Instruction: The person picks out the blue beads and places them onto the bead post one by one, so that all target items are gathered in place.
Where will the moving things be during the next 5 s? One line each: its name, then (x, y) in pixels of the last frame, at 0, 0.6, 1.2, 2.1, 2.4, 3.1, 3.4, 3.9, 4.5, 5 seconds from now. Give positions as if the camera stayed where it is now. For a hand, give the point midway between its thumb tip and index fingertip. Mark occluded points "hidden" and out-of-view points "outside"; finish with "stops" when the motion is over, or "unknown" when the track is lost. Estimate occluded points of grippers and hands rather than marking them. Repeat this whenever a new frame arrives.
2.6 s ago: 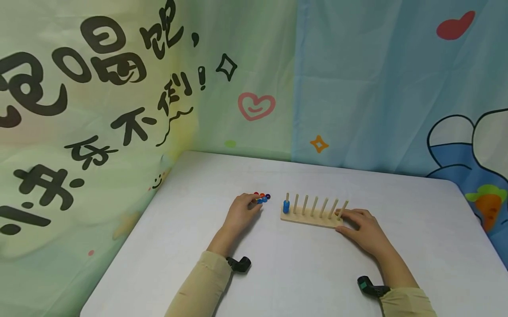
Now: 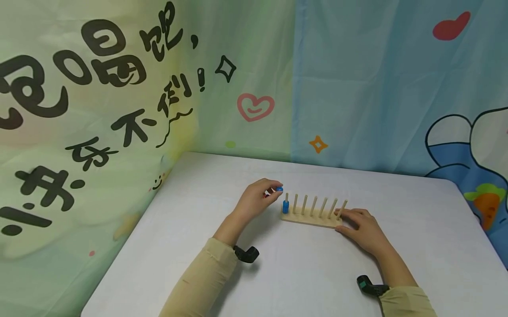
blue bead: (279, 188) (286, 192) (287, 196) (286, 201) stops
blue bead: (265, 201) (265, 201) (265, 201) (265, 201) (265, 201) (265, 201) (266, 205) (267, 204) (274, 193) (287, 191)
left hand: (287, 188) (295, 192) (294, 195) (292, 200) (281, 201) (271, 202) (273, 203) (274, 203) (281, 193) (293, 190)

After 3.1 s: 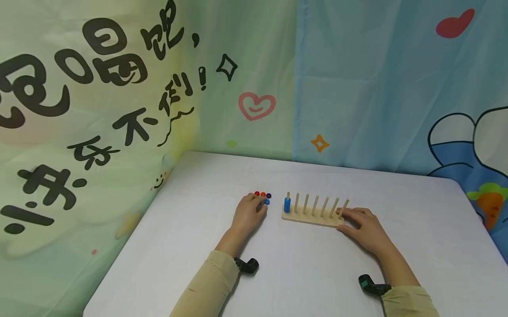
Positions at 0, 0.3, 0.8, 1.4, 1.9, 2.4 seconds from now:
blue bead: (267, 202) (268, 205) (268, 203) (275, 193) (288, 190) (288, 192)
left hand: (272, 201) (274, 203) (275, 202) (282, 192) (295, 190) (295, 192)

